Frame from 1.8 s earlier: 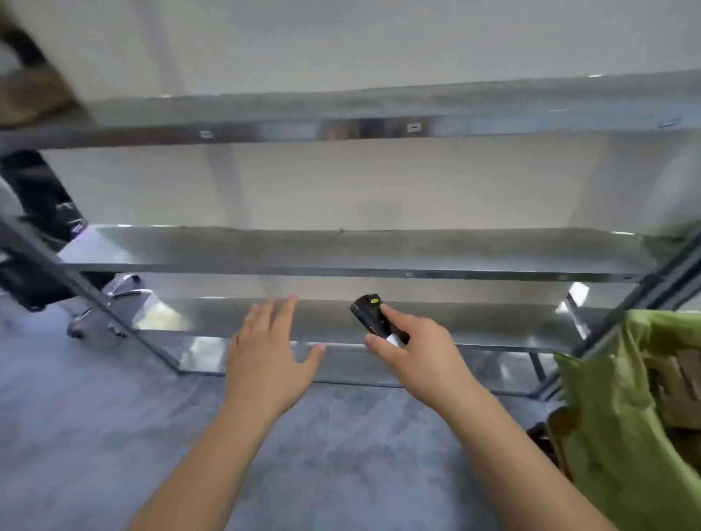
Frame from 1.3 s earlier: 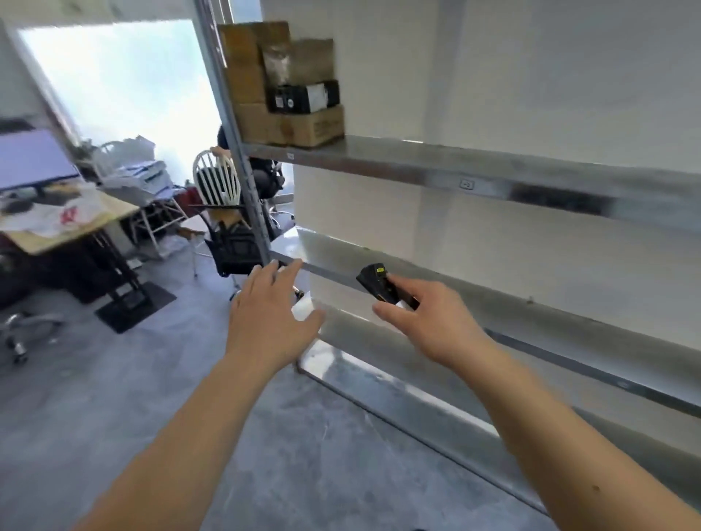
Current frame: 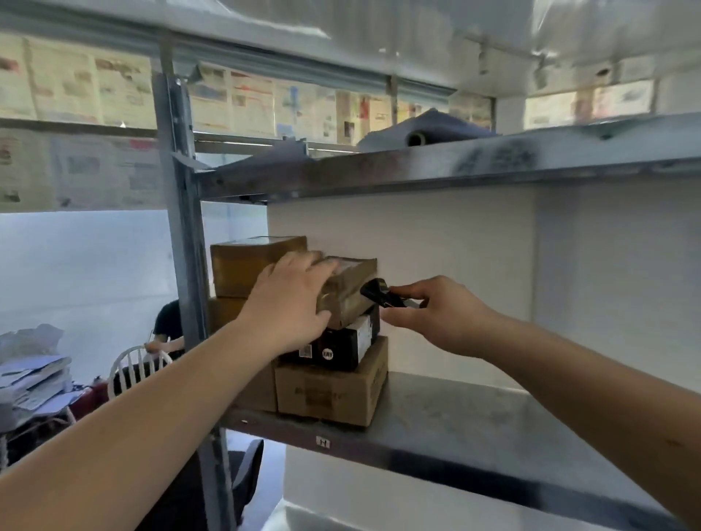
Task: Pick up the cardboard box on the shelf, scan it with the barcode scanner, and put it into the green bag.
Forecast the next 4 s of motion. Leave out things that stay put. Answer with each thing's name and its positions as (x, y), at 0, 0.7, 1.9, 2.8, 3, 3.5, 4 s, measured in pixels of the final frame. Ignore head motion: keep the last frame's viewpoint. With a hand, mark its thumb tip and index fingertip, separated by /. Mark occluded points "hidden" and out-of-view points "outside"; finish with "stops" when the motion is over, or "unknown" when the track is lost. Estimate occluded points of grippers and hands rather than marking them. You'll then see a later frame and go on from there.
black barcode scanner: (383, 294) (402, 284) (664, 369) outside outside outside hidden
taped cardboard box with handwritten label: (342, 289) (348, 294) (547, 331) (610, 385) (633, 396) outside hidden
left hand: (332, 309)/(336, 252) (368, 252)/(348, 260) (569, 380)/(538, 286) (628, 436)/(617, 346) (655, 453)/(613, 347) outside unknown
right hand: (383, 305)/(384, 293) (396, 293)/(411, 280) (670, 375)/(667, 357) outside outside outside unknown

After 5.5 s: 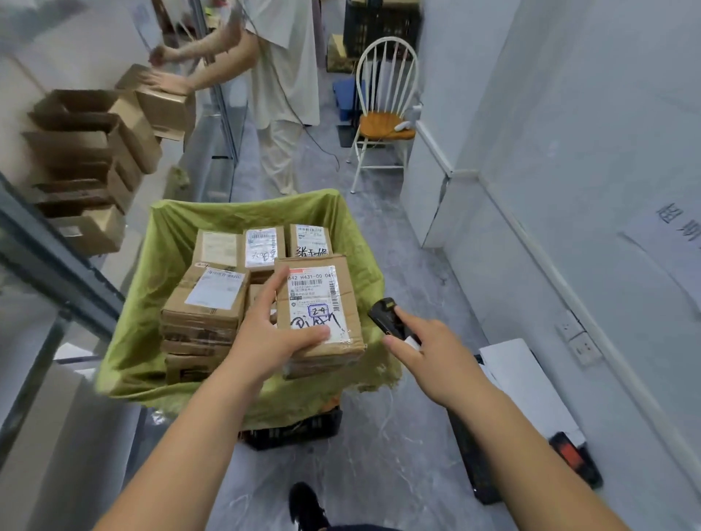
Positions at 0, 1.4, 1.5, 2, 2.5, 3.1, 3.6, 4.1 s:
black barcode scanner: (391, 321) (363, 234) (363, 235) (362, 235) (345, 248) (248, 474) hidden hidden
taped cardboard box with handwritten label: (318, 308) (312, 213) (313, 213) (314, 214) (314, 214) (314, 214) hidden hidden
left hand: (325, 333)/(292, 267) (322, 218)/(298, 188) (321, 218)/(296, 192) (318, 226)/(295, 212) (311, 264)/(282, 252) outside unknown
right hand: (387, 334)/(396, 302) (364, 237)/(361, 229) (364, 237)/(362, 229) (363, 238)/(360, 227) (348, 254)/(339, 237) (271, 496)/(225, 449) unknown

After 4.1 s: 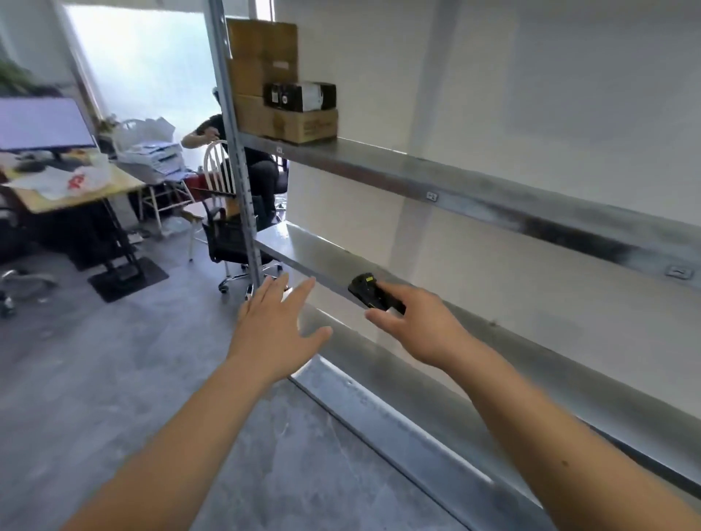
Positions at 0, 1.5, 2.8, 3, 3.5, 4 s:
black barcode scanner: (372, 293) (328, 102) (426, 121) (449, 133) (465, 147) (454, 142)
black box with white label: (299, 96) (289, 70) (353, 88) (388, 103) (421, 122) (384, 94)
left hand: (330, 324)/(310, 272) (309, 96)/(308, 68) (377, 136)/(387, 123) (398, 160)/(422, 135) (433, 147)/(440, 129) (415, 165)/(431, 118)
right hand: (369, 310)/(371, 283) (323, 105)/(331, 100) (418, 125)/(426, 121) (441, 136)/(451, 133) (458, 151)/(473, 142) (443, 144)/(465, 134)

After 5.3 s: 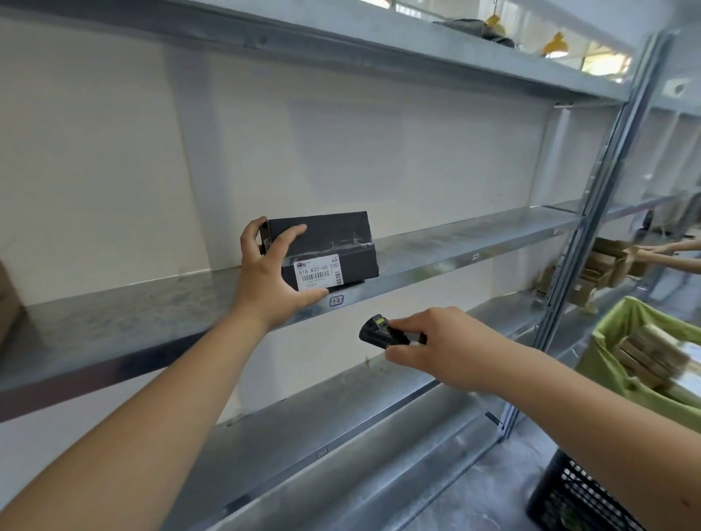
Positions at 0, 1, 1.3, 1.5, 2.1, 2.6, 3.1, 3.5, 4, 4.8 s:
black barcode scanner: (383, 334) (654, 503) outside outside outside outside outside outside outside outside
black box with white label: (320, 252) (556, 419) (636, 429) (689, 421) outside (696, 327) (692, 333) (696, 341) outside outside
left hand: (326, 294)/(304, 229) (570, 470)/(555, 391) (655, 464)/(635, 396) outside/(689, 390) outside outside/(687, 306) outside/(679, 315) outside/(678, 326) outside/(697, 328) outside
right hand: (388, 347)/(383, 323) (647, 505)/(664, 487) outside outside outside outside outside outside outside outside

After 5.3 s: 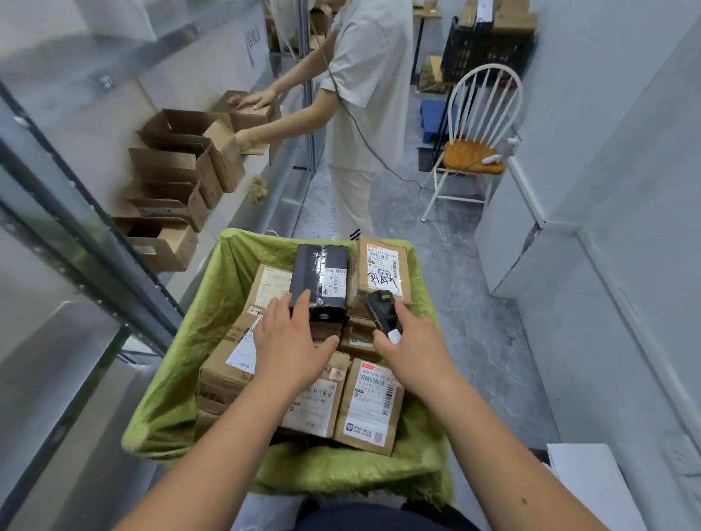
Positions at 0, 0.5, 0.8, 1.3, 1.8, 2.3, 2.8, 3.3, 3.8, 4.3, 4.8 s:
black barcode scanner: (384, 313) (388, 355) (362, 442) outside hidden hidden hidden hidden hidden hidden hidden
left hand: (334, 329)/(301, 285) (359, 399)/(313, 363) (341, 511)/(279, 481) outside unknown
right hand: (375, 330)/(387, 299) (395, 377)/(389, 325) (381, 464)/(349, 401) outside unknown

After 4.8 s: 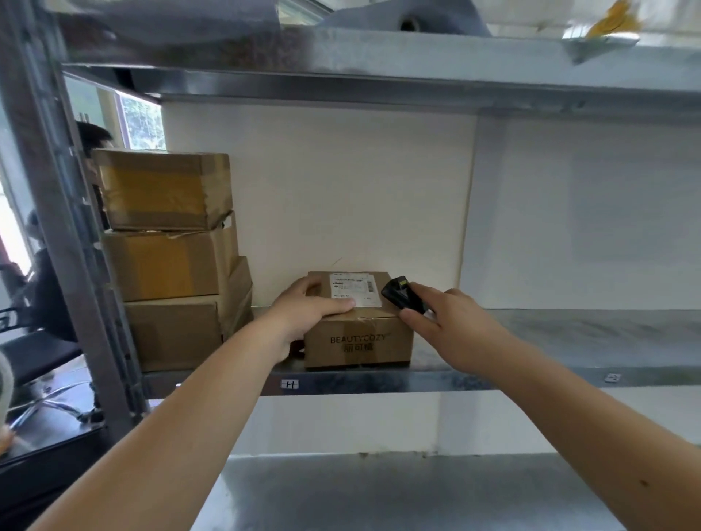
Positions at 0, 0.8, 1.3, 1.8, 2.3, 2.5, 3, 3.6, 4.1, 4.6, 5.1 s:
black barcode scanner: (404, 296) (483, 332) (546, 374) (561, 387) (575, 394) (583, 396) (602, 406) (627, 423) (602, 428) (581, 429) (639, 462)
cardboard box with printed lettering: (357, 319) (400, 286) (429, 286) (427, 286) (426, 285) (425, 286) (426, 286) (423, 287) (425, 283) (423, 280) (536, 309)
left hand: (356, 298)/(329, 274) (423, 342)/(396, 271) (437, 346)/(433, 276) (436, 345)/(434, 277) (437, 342)/(434, 276) (435, 343)/(434, 276) (439, 344)/(436, 276) (438, 344)/(436, 280) (435, 338)/(437, 273) (436, 333)/(434, 268) (542, 374)/(537, 295)
right hand: (404, 304)/(404, 281) (486, 342)/(476, 344) (558, 387)/(536, 372) (573, 401)/(561, 396) (585, 409)/(577, 404) (597, 415)/(583, 406) (623, 424)/(599, 401) (650, 442)/(622, 411) (618, 446)/(623, 447) (596, 447)/(592, 436) (647, 484)/(626, 442)

